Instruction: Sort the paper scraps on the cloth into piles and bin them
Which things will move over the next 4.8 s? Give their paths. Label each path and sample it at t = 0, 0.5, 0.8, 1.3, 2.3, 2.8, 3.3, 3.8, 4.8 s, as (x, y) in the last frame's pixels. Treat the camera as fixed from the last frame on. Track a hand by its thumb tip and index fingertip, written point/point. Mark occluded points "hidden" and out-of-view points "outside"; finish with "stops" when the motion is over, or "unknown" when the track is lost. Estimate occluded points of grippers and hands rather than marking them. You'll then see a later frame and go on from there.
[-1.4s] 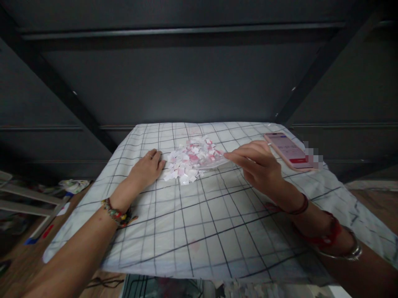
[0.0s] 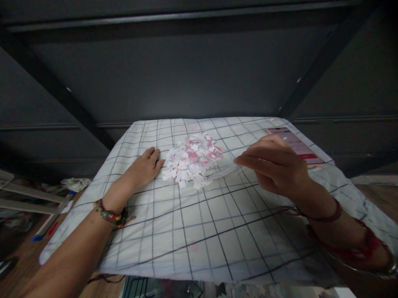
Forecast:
translucent slotted plastic scraper: (223, 170) (230, 170) (234, 173) (236, 172) (240, 170) (240, 167) (242, 165) (244, 172) (243, 169)
small bunch of white paper scraps: (200, 183) (204, 184) (206, 187) (208, 188) (209, 188) stops
right hand: (247, 161)/(235, 165) (258, 156)/(241, 161) (261, 159)/(246, 163) (261, 160)/(246, 164) (263, 158)/(252, 160) (266, 154)/(251, 158) (267, 153)/(254, 158) (264, 161)/(252, 164) (266, 158)/(253, 161)

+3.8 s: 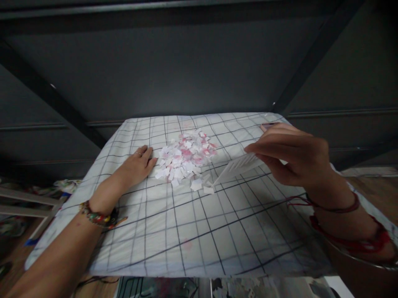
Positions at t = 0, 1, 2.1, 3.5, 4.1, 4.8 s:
translucent slotted plastic scraper: (238, 167) (237, 165) (231, 168) (237, 168) (229, 168) (229, 172)
small bunch of white paper scraps: (203, 186) (204, 187) (208, 194) (211, 198) stops

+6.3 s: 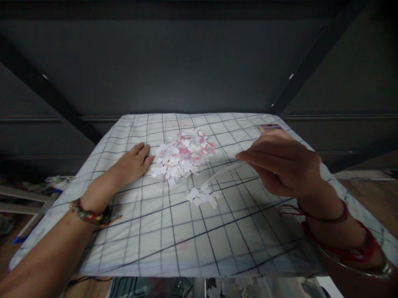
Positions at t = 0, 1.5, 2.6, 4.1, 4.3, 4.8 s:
translucent slotted plastic scraper: (225, 171) (228, 170) (215, 175) (214, 168) (206, 175) (204, 175)
right hand: (251, 159)/(238, 163) (254, 158)/(238, 162) (245, 165)/(229, 168) (244, 158)/(228, 162) (235, 167)/(220, 170) (229, 168)/(216, 171)

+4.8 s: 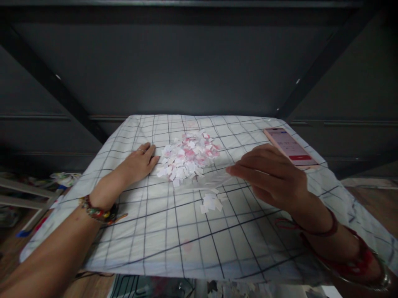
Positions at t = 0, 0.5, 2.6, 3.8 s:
translucent slotted plastic scraper: (215, 178) (211, 177) (232, 184) (215, 183)
small bunch of white paper scraps: (212, 202) (212, 202) (211, 212) (219, 210)
right hand: (239, 172)/(227, 174) (234, 174)/(224, 177) (260, 182)/(246, 190) (245, 168)/(230, 176)

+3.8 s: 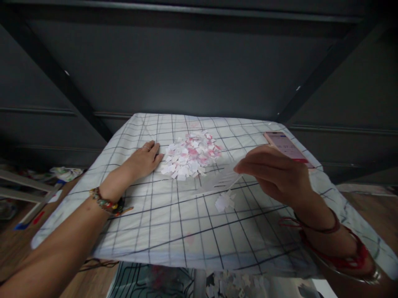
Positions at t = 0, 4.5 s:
translucent slotted plastic scraper: (221, 179) (220, 170)

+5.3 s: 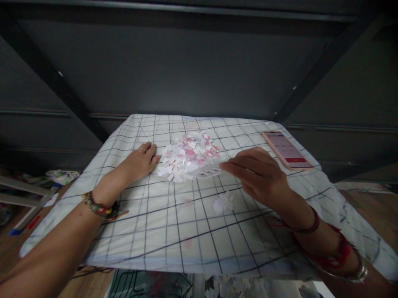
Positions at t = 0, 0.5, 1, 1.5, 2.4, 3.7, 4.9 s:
translucent slotted plastic scraper: (208, 171) (213, 171) (216, 171) (218, 174) (227, 177) (233, 178) (220, 185)
left hand: (159, 157)/(159, 149) (169, 159)/(174, 148) (174, 191)/(185, 151) (176, 190)/(187, 153) (183, 188)/(192, 183) (184, 185)/(195, 177) (178, 174)/(190, 167)
right hand: (234, 166)/(224, 169) (238, 166)/(226, 170) (243, 165)/(232, 169) (244, 169)/(232, 173) (255, 165)/(242, 171) (258, 162)/(245, 171) (248, 170)/(235, 175)

